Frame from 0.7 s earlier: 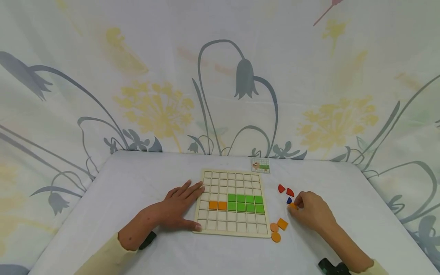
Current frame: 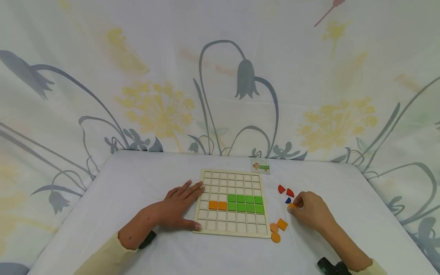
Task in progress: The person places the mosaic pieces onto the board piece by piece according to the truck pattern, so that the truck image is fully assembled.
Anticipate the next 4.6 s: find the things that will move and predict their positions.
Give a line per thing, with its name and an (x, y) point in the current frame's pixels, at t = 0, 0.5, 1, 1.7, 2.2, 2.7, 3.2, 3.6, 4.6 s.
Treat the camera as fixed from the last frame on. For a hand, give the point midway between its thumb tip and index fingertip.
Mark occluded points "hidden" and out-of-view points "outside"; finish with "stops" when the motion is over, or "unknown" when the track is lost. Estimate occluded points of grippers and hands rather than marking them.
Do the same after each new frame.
orange square tile: (291, 206) (285, 203) (244, 198) (204, 200) (203, 204) stops
right hand: (292, 207) (286, 203) (246, 197) (209, 196) (205, 203) (229, 201) (273, 213) (280, 225) (280, 214)

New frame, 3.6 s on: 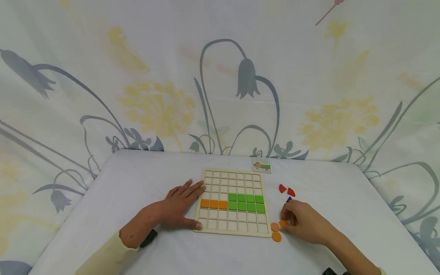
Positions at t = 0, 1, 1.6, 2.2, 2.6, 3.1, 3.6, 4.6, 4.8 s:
orange square tile: (283, 224) (281, 215) (236, 192) (223, 193) stops
right hand: (281, 225) (281, 213) (237, 190) (225, 190) (224, 194) (224, 196) (237, 192) (305, 216) (304, 215)

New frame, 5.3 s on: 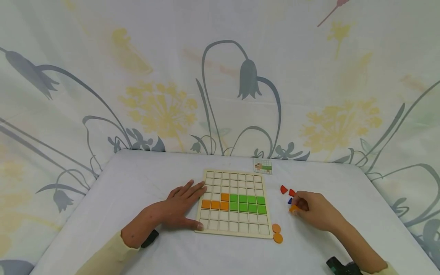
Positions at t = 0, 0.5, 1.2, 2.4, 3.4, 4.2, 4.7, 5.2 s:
orange square tile: (294, 209) (255, 195) (226, 187) stops
red quarter-circle tile: (283, 189) (283, 189) (283, 189) (283, 189) (257, 185) (217, 187) stops
right hand: (294, 209) (256, 193) (228, 184) (282, 186) (260, 181) (221, 184) (219, 187) (233, 183)

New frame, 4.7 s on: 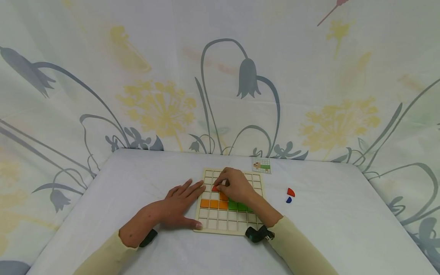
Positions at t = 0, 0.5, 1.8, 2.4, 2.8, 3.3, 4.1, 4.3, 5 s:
red quarter-circle tile: (291, 192) (291, 192) (289, 193) (251, 179) (225, 183) (206, 193) stops
right hand: (218, 187) (232, 182) (286, 189) (252, 181) (228, 183) (210, 191) (212, 192) (224, 187) (287, 192)

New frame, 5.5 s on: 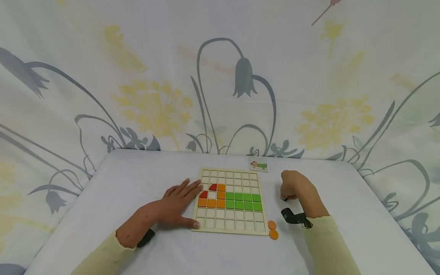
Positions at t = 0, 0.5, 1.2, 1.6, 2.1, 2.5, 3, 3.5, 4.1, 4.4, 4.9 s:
blue semicircle tile: (285, 199) hidden hidden hidden (242, 188) (218, 187) (211, 194) stops
right hand: (285, 189) (280, 189) (282, 195) (277, 193) (245, 189) (221, 187) (213, 192) (212, 195) (212, 194) (213, 194) (220, 192)

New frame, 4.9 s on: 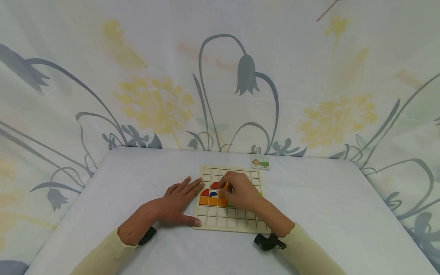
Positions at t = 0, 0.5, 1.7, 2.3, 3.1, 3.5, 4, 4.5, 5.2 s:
pale orange round tile: (274, 224) (274, 224) (256, 210) (214, 207) (213, 211) stops
orange round tile: (275, 234) (275, 234) (275, 234) hidden hidden hidden (276, 235) (274, 229) (243, 209)
right hand: (222, 190) (265, 209) (255, 210) (215, 206) (217, 209) (225, 209) (273, 227) (271, 229) (244, 207)

